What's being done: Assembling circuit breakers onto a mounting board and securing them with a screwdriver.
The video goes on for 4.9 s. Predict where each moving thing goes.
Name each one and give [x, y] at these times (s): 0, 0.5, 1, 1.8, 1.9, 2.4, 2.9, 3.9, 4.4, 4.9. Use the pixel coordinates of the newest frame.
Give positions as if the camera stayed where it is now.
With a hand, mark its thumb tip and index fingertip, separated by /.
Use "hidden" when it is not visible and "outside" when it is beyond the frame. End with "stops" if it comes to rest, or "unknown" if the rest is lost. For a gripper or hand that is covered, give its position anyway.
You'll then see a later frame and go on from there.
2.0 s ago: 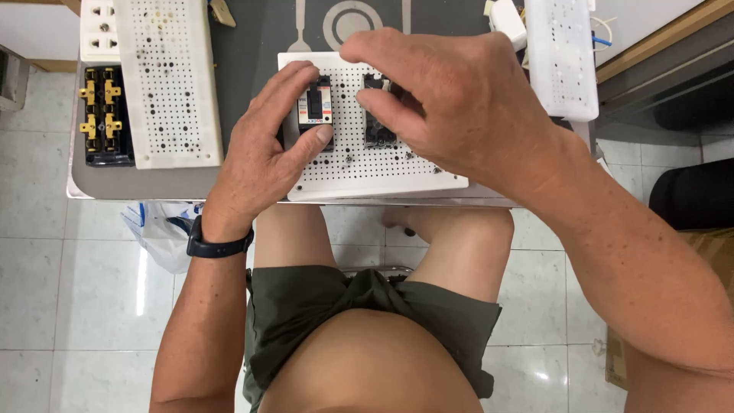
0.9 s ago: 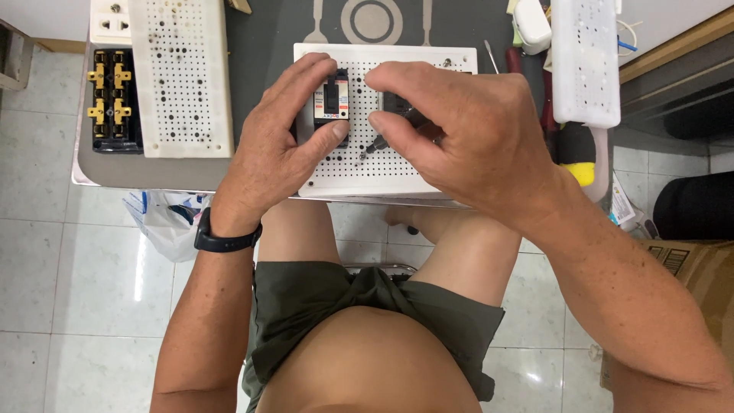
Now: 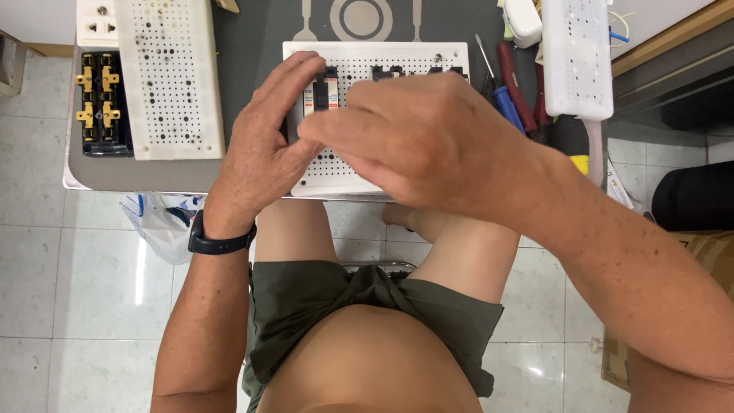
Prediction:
black precision screwdriver with blue cap: [371, 138] [367, 138] [364, 141] [360, 146] [359, 147] [356, 148] [353, 150] [466, 115] [482, 130] [487, 133]
left hand: [316, 125]/[321, 63] [332, 121]/[322, 63] [335, 123]/[323, 65] [333, 122]/[320, 62] [336, 123]/[321, 63] [332, 123]/[326, 66] [335, 123]/[320, 62] stops
right hand: [347, 117]/[342, 142] [369, 103]/[345, 102] [354, 113]/[312, 104] [332, 100]/[366, 98] [352, 101]/[319, 104] [333, 117]/[303, 95] [355, 102]/[349, 99] [489, 100]/[489, 59] [506, 130]/[518, 111] [507, 135]/[520, 120]

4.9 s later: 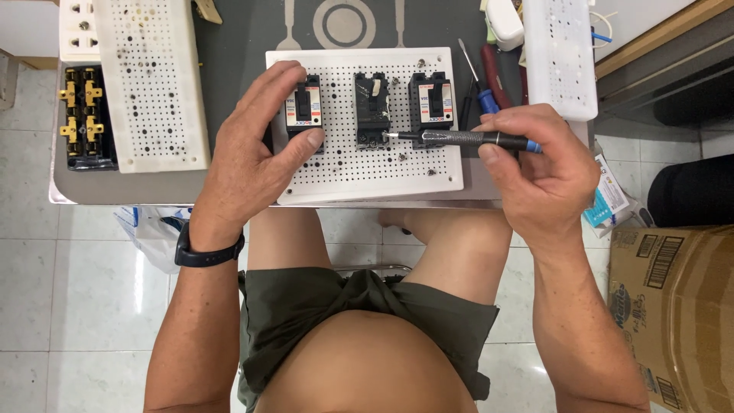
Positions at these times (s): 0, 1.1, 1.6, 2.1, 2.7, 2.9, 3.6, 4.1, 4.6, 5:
black precision screwdriver with blue cap: [468, 138] [477, 142] [469, 136] [421, 119] [440, 108] [435, 109] [424, 122] [443, 102] [405, 122] [400, 114]
right hand: [488, 139]/[499, 124] [512, 126]/[512, 115] [494, 120]/[497, 104] [447, 91]/[421, 70] [462, 67]/[446, 78] [455, 73]/[443, 76] [445, 90]/[430, 84] [454, 57]/[458, 78] [415, 87]/[424, 101] [413, 106]/[366, 84]

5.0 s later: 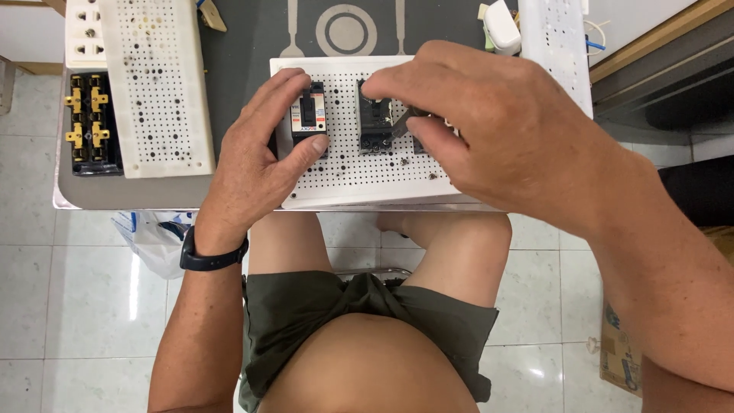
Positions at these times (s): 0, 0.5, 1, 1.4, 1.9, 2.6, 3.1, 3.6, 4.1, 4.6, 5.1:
left hand: [323, 138]/[307, 80] [322, 139]/[306, 78] [322, 139]/[306, 78] [321, 139]/[307, 78] [336, 160]/[303, 73] [330, 150]/[306, 78] stops
right hand: [419, 112]/[374, 91] [409, 95]/[379, 56] [413, 91]/[361, 57] [405, 98]/[369, 69] [386, 86]/[412, 72] [428, 101]/[389, 91] [389, 112]/[375, 74] [405, 106]/[372, 83] [386, 94]/[406, 109] [422, 99]/[386, 71] [409, 93]/[393, 84]

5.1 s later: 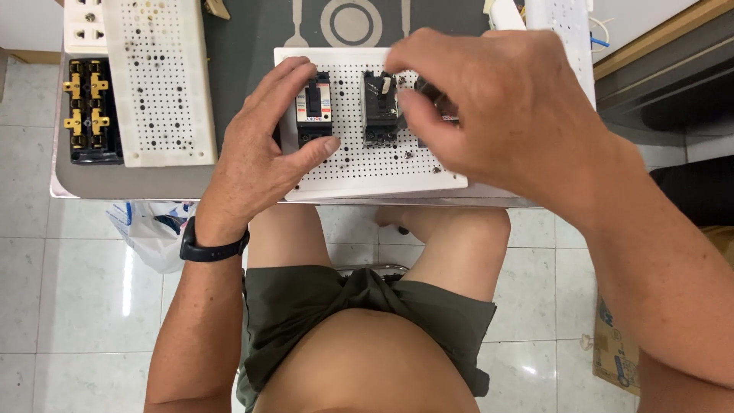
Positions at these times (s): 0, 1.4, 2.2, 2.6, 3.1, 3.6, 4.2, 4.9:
left hand: [335, 140]/[313, 67] [347, 143]/[310, 65] stops
right hand: [418, 83]/[402, 73] [413, 105]/[377, 83] [425, 107]/[377, 62] [416, 91]/[380, 68] [405, 87]/[404, 54] [391, 106]/[365, 59] [386, 85]/[378, 54] [410, 74]/[377, 50]

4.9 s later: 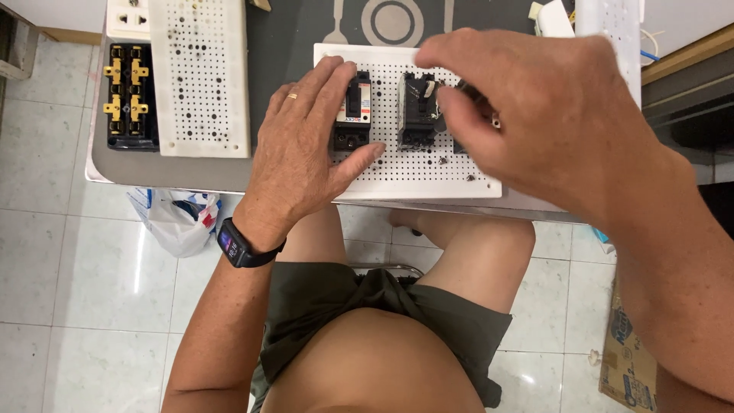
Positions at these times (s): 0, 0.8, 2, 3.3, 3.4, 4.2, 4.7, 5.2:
black precision screwdriver with blue cap: [461, 103] [459, 113] hidden hidden hidden hidden [477, 99] [471, 103]
left hand: [383, 144]/[349, 66] [384, 145]/[351, 66] [379, 157]/[337, 51] [379, 155]/[340, 62] stops
right hand: [460, 83]/[429, 56] [457, 107]/[410, 65] [428, 104]/[430, 54] [489, 120]/[401, 88] [459, 125]/[401, 79] [433, 96]/[434, 67] [421, 109]/[493, 66] [429, 104]/[477, 89]

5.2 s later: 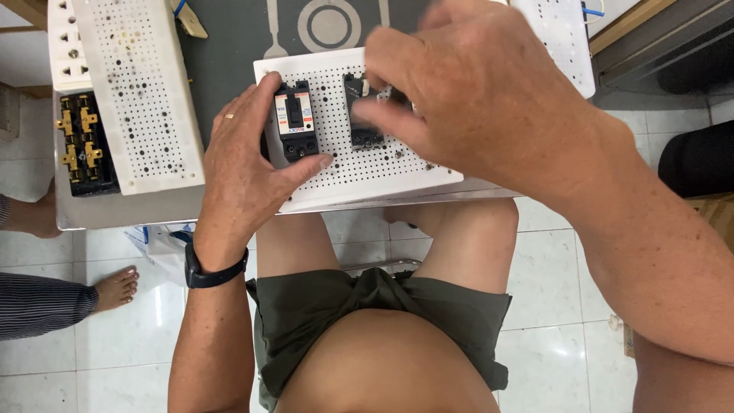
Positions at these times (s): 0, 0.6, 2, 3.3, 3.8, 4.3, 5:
right hand: [359, 103]/[397, 82] [372, 118]/[304, 77] [366, 98]/[404, 98] [367, 75]/[380, 80] [393, 75]/[368, 80] [396, 96]/[298, 85] [349, 105]/[356, 58]

